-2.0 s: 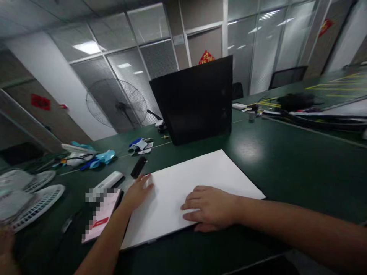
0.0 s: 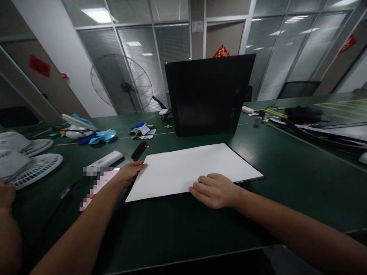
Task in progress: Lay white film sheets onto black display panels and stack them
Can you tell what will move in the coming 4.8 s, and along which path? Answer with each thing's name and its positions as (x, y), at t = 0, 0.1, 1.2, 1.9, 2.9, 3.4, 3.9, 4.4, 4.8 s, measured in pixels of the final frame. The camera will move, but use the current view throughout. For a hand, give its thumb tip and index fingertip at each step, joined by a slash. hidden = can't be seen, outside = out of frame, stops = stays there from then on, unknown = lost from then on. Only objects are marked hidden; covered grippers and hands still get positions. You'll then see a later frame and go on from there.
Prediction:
black display panel: (192, 173) (193, 175) (271, 155) hidden (273, 145) (278, 145) (272, 160) (257, 194) (199, 207)
opaque white sheet: (189, 170) (191, 171) (262, 147) hidden hidden (237, 127) (281, 142) stops
right hand: (194, 192)/(192, 190) (195, 193)/(194, 191) (282, 157)/(278, 151) unknown

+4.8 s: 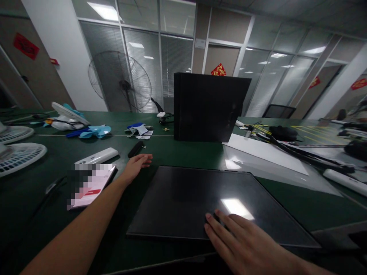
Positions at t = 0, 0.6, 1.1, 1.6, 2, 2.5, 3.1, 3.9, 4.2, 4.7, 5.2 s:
black display panel: (209, 200) (182, 176) stops
opaque white sheet: (265, 153) (265, 153) (265, 153) (265, 153) (265, 153) (265, 153) (265, 153) (265, 153) (265, 153) (265, 153) (276, 160)
translucent grey film sheet: (267, 170) (267, 170) (279, 173) (274, 168) (236, 169) (205, 177) (179, 184) (179, 182) (179, 182) (180, 175) (180, 175)
left hand: (151, 155)/(151, 156) (157, 172)/(157, 164) (156, 173)/(147, 173) (159, 173)/(141, 172) (159, 168)/(141, 167) (156, 164)/(141, 167) (149, 163)/(133, 162) (148, 166)/(132, 166) (148, 166)/(134, 167) (150, 167)/(141, 162) (151, 167)/(142, 162)
right hand: (221, 251)/(204, 231) (220, 154)/(226, 148) (234, 155)/(237, 152) (230, 151)/(228, 151) (186, 196)/(180, 180) unknown

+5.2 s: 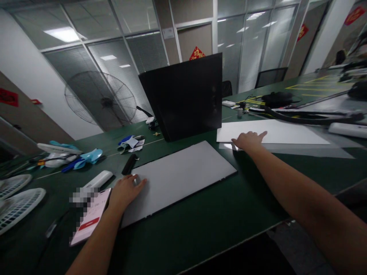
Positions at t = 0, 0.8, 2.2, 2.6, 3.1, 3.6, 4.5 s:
opaque white sheet: (271, 132) (270, 134) (175, 172) (174, 175) (174, 175) (174, 175) (175, 178)
right hand: (232, 138)/(242, 137) (223, 143)/(228, 134) (189, 178)/(186, 162) (188, 176)/(185, 164) (222, 142)/(233, 137) (219, 142)/(222, 143) (215, 156)/(224, 158)

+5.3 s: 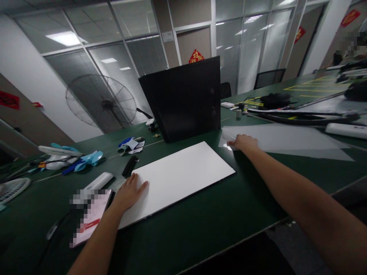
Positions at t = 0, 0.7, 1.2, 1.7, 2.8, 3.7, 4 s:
translucent glossy film sheet: (278, 141) (238, 151) (209, 164) (187, 177) (175, 179) stops
translucent glossy film sheet: (335, 142) (335, 142) (335, 142) (335, 142) (335, 142) (278, 142) (277, 141)
right hand: (228, 141)/(238, 139) (194, 163)/(201, 160) (190, 168)/(192, 161) (184, 183)/(181, 170) (187, 186)/(182, 172) (219, 144)/(231, 136) (223, 143)/(232, 141)

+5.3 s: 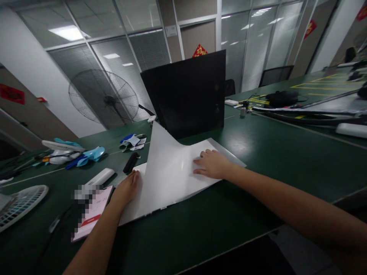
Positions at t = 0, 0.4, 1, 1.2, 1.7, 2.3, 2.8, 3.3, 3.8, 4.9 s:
black display panel: hidden hidden hidden hidden hidden (177, 174) (179, 173) (181, 176) (189, 168) (204, 175)
opaque white sheet: (178, 179) (178, 179) (178, 179) (178, 179) (178, 179) (177, 173) (178, 172) (179, 175) (189, 167) (203, 173)
translucent glossy film sheet: (178, 170) (180, 175) (178, 175) (178, 177) (180, 176) (177, 173) (175, 173) (173, 176) (187, 165) (195, 176)
right hand: (193, 172)/(195, 162) (191, 181)/(189, 163) (189, 183)/(186, 167) (189, 183)/(186, 167) (204, 155)/(208, 145) (214, 141)/(212, 136) (216, 139)/(213, 135) (209, 143)/(211, 146) unknown

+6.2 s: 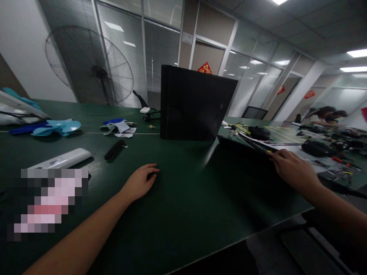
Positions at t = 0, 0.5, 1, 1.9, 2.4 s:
black display panel: (261, 167) (267, 159) (214, 200) (181, 193) (170, 183)
opaque white sheet: (246, 158) (248, 161) (251, 165) stops
left hand: (154, 175)/(159, 171) (154, 176)/(159, 172) (133, 151)/(143, 157) (151, 174)/(146, 162) (140, 170)/(134, 160)
right hand: (272, 159)/(269, 155) (279, 148)/(278, 144) (258, 236)/(234, 218) (236, 187)/(235, 178) unknown

